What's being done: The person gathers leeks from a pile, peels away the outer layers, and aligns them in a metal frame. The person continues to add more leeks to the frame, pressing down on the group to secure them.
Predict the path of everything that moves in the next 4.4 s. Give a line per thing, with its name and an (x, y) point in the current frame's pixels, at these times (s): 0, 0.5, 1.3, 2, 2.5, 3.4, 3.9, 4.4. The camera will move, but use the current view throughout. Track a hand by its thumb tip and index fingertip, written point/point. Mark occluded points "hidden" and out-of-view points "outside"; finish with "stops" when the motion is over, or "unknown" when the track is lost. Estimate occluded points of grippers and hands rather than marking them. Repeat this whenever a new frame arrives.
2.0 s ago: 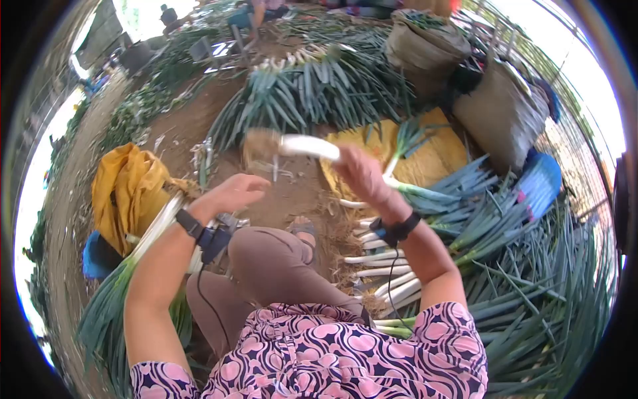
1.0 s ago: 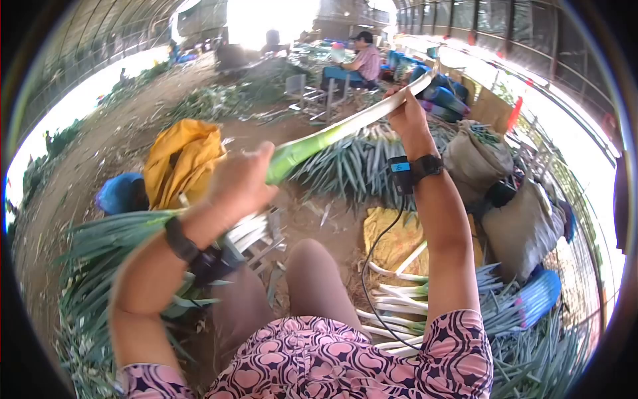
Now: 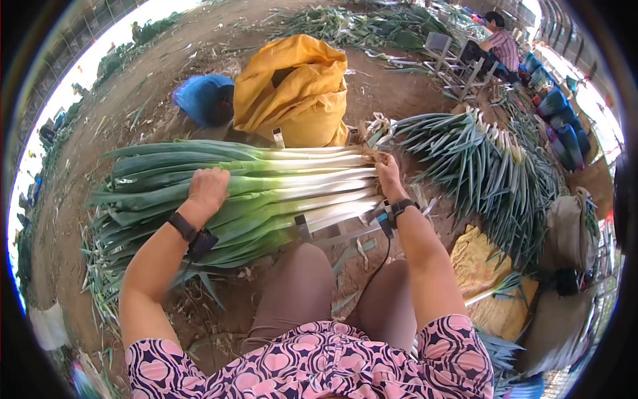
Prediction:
leek with white stalk and green leaves: (247, 183) (246, 185) (249, 180) (258, 172) stops
leek with curved white stalk: hidden hidden hidden hidden hidden hidden (467, 372) (448, 359)
left hand: (224, 190)/(221, 181) (224, 193)/(216, 172) (240, 187)/(226, 172) (273, 176)/(274, 152) (269, 180)/(268, 153) (251, 179)/(252, 148) (243, 168)/(250, 142) (203, 193)/(212, 167)
right hand: (376, 163)/(378, 152) (362, 171)/(363, 158) (348, 173)/(355, 152) (299, 174)/(302, 157) (331, 172)/(333, 153) (484, 176)/(477, 168) (462, 358)/(459, 360) (443, 341)/(435, 347)

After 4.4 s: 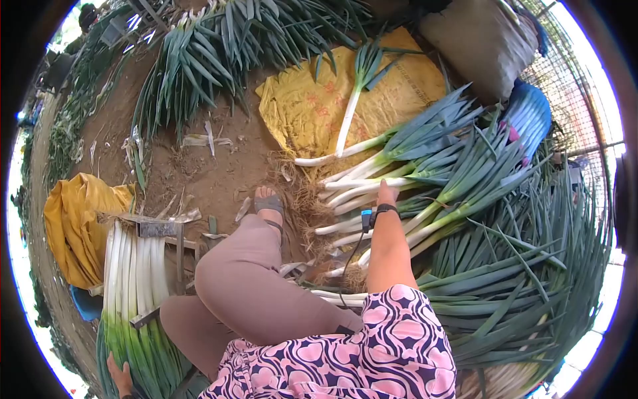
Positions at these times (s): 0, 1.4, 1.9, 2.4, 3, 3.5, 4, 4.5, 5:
leek with curved white stalk: (409, 182) hidden (79, 337) (85, 318) (96, 315) (98, 312) stops
right hand: (379, 178)/(384, 187) (115, 391)/(105, 378) (85, 268)/(80, 264) (94, 249)/(89, 246) (104, 250)/(98, 246) (107, 249)/(102, 244) (106, 247)/(102, 243) (106, 240)/(104, 238) (107, 219)/(104, 220)

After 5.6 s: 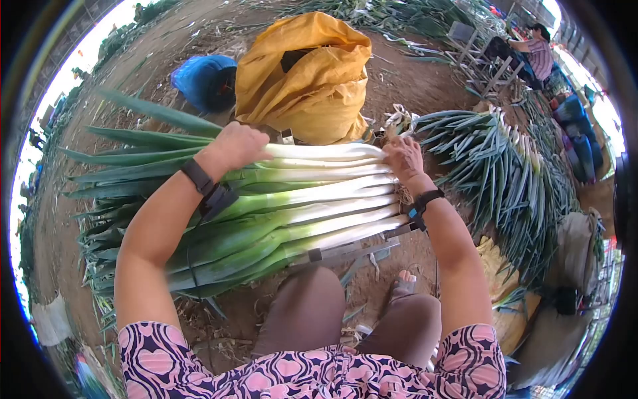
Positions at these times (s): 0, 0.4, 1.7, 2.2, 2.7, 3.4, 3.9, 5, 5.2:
leek with curved white stalk: (256, 151) (262, 161) (254, 166) stops
leek with white stalk and green leaves: hidden hidden hidden outside outside outside (494, 376) (193, 138) (217, 142)
left hand: (268, 158)/(256, 148) (271, 170)/(259, 161) (275, 193)/(277, 163) (264, 177)/(271, 153) (250, 171)/(254, 151) (247, 168)/(247, 145) (279, 200)/(286, 173) (186, 122)/(186, 120) (213, 151)/(211, 133)
right hand: (390, 154)/(387, 152) (389, 159)/(386, 158) (397, 179)/(395, 177) (424, 357)/(423, 357) (448, 340)/(440, 342) (423, 391)/(419, 398) (495, 365)/(490, 365) (324, 155)/(328, 135) (340, 152)/(346, 139)

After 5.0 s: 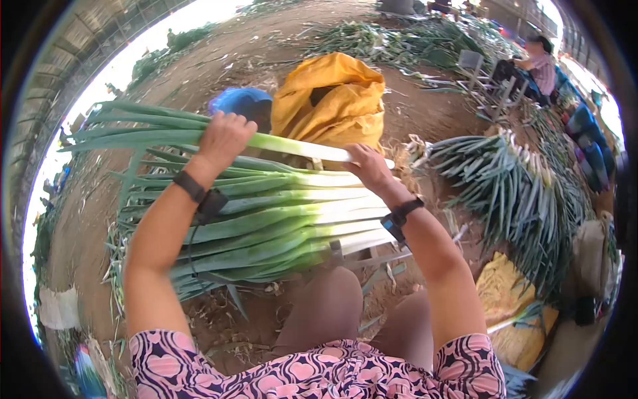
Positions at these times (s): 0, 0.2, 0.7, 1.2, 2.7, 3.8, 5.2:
leek with white stalk and green leaves: (254, 140) (264, 151) (274, 147) (279, 142) (295, 167) stops
left hand: (244, 133)/(244, 131) (259, 159)/(258, 146) (266, 156)/(273, 148) (277, 146)/(264, 145) (296, 166)/(285, 167) (301, 168)/(294, 166) (310, 181)/(301, 165)
right hand: (343, 165)/(346, 150) (357, 167)/(362, 156) (368, 162)/(370, 154) (369, 164)/(368, 158) (378, 171)/(383, 169) (343, 186)/(339, 178) (328, 182)/(333, 165)

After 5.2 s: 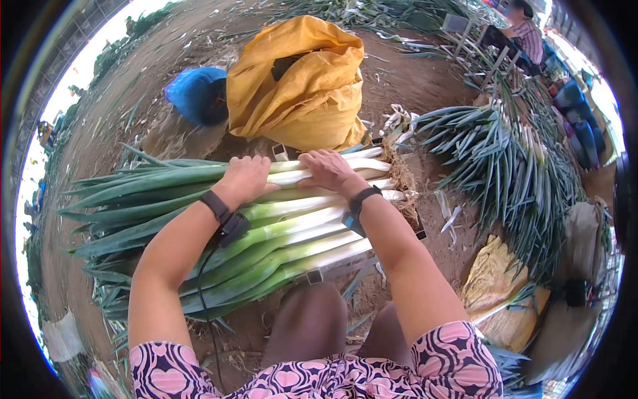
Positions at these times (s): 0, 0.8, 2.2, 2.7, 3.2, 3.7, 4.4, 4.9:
thick leek with broad green leaves: hidden hidden (444, 391) (467, 375) (512, 325) (439, 158) (237, 185) (239, 193)
left hand: (276, 187)/(262, 166) (281, 186)/(266, 166) (266, 174)/(265, 154) (277, 188)/(265, 165) (272, 188)/(270, 160) (330, 244)/(382, 240) (229, 212)/(213, 193) (236, 211)/(232, 190)
right hand: (299, 184)/(303, 161) (300, 184)/(304, 163) (434, 381)/(430, 389) (449, 368)/(442, 373) (491, 328)/(489, 329) (454, 266)/(474, 245) (314, 194)/(313, 175) (325, 200)/(317, 184)

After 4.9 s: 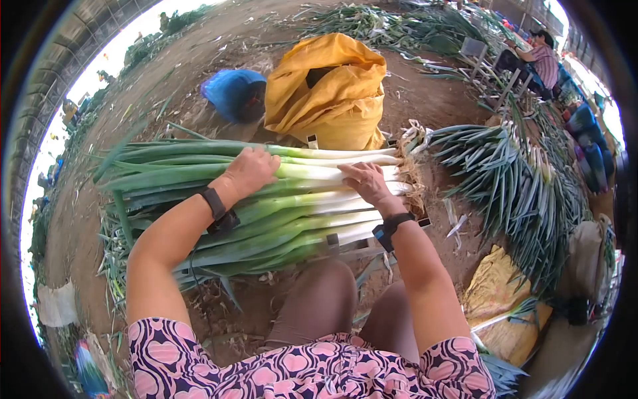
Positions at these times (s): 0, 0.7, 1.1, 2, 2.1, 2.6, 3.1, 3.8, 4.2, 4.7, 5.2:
thick leek with broad green leaves: (274, 171) (272, 170) (283, 170) (291, 172) stops
slender leek with green leaves: outside outside outside outside outside outside outside outside outside outside (471, 392)
left hand: (272, 180)/(273, 161) (276, 178)/(284, 161) (297, 176)/(300, 155) (304, 175)/(310, 160) (305, 175)/(311, 160) (308, 176)/(314, 162) (282, 172)/(277, 150) (278, 162)/(279, 148) (268, 156)/(271, 140) (265, 157)/(263, 138) (276, 167)/(281, 147)
right hand: (346, 182)/(340, 168) (344, 177)/(344, 168) (347, 175)/(348, 167) (390, 173)/(387, 167) (391, 173)/(388, 166) (397, 171)/(392, 164) (403, 170)/(396, 162) (452, 310)/(452, 308) (429, 398)/outside outside (465, 383)/(462, 389)

